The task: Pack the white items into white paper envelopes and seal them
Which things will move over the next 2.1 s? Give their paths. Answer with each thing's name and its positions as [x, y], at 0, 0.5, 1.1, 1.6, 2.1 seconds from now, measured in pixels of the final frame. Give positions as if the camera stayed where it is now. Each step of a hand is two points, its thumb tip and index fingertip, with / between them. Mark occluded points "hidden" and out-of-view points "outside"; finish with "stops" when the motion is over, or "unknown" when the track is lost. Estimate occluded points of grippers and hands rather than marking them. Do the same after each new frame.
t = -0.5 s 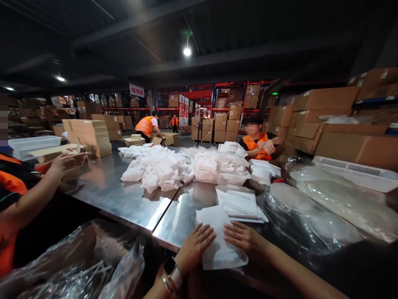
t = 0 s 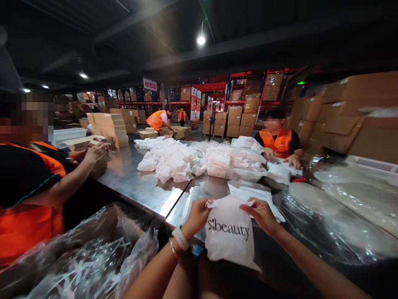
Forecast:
white paper envelope with logo: [230, 231] [223, 218] [224, 210] [237, 209] [234, 214]
left hand: [215, 204]/[219, 204] [202, 233]/[218, 221] [201, 233]/[212, 227] [206, 210]/[206, 221] [204, 211]/[206, 218]
right hand: [240, 203]/[246, 210] [238, 225]/[235, 226] [234, 226]/[228, 227] [236, 210]/[238, 223] [236, 210]/[236, 214]

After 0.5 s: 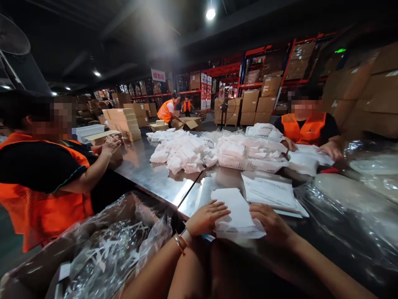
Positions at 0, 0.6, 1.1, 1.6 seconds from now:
white paper envelope with logo: [235, 213] [236, 204] [251, 204] [247, 209]
left hand: [214, 223]/[230, 212] [213, 223]/[224, 218] [217, 202]/[217, 212] [216, 202]/[218, 210]
right hand: [253, 218]/[249, 219] [248, 219]/[242, 219] [250, 203]/[252, 216] [250, 202]/[250, 206]

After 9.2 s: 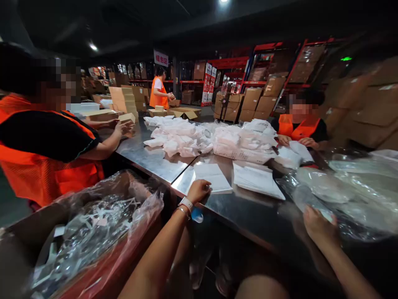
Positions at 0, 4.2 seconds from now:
translucent white oval pad: [311, 203] [240, 179]
right hand: [306, 210]/[298, 206] [248, 171]/[244, 174]

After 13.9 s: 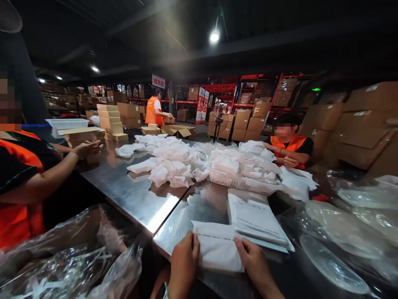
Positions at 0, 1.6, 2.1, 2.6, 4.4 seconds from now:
white paper envelope with logo: [218, 247] [221, 209] hidden hidden [210, 193]
translucent white oval pad: [333, 264] [333, 264] [333, 264] [339, 271] [283, 228]
left hand: [194, 234]/[198, 244] [205, 178]/[212, 177] [252, 232]/[251, 218] [256, 227]/[252, 230] [248, 223]/[261, 209]

